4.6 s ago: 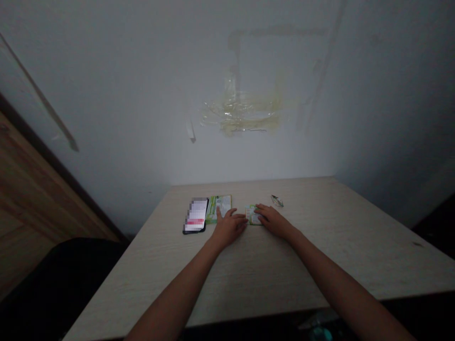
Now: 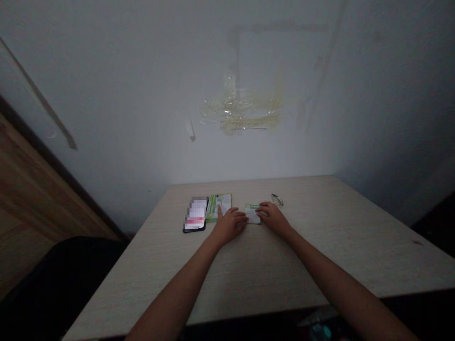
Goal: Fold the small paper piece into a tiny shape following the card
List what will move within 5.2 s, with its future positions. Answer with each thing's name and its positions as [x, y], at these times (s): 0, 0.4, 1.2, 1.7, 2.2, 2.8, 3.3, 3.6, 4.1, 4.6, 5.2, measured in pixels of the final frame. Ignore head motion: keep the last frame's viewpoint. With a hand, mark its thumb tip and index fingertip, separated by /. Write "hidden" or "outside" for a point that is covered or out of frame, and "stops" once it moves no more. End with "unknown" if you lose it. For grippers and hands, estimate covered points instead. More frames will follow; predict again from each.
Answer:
right hand: [259, 213]/[256, 211] [258, 214]/[256, 211] [258, 216]/[255, 213] [260, 219]/[255, 213] [259, 221]/[254, 214] [259, 222]/[256, 214] [260, 217]/[255, 212] [261, 219]/[255, 213] stops

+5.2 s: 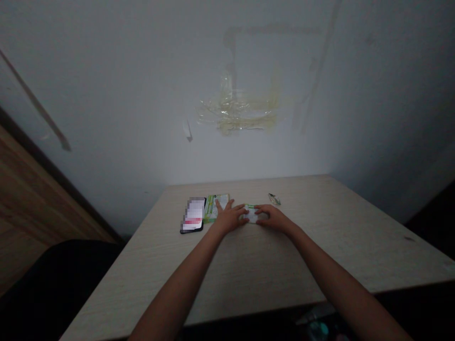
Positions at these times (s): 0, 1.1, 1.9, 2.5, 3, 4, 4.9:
right hand: [258, 222]/[255, 215] [259, 209]/[256, 209] [259, 208]/[255, 204] [258, 211]/[256, 209] [259, 217]/[256, 209] [260, 217]/[257, 213] [260, 212]/[258, 211]

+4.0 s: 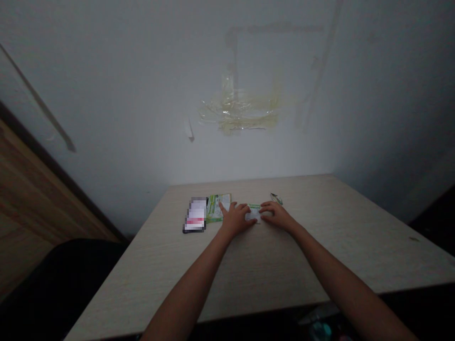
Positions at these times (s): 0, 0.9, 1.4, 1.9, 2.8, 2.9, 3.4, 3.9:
right hand: [263, 217]/[259, 213] [262, 211]/[260, 211] [262, 206]/[259, 206] [261, 207]/[259, 204] [261, 213]/[260, 207] [261, 214]/[260, 207] [260, 222]/[259, 207] [260, 224]/[259, 207]

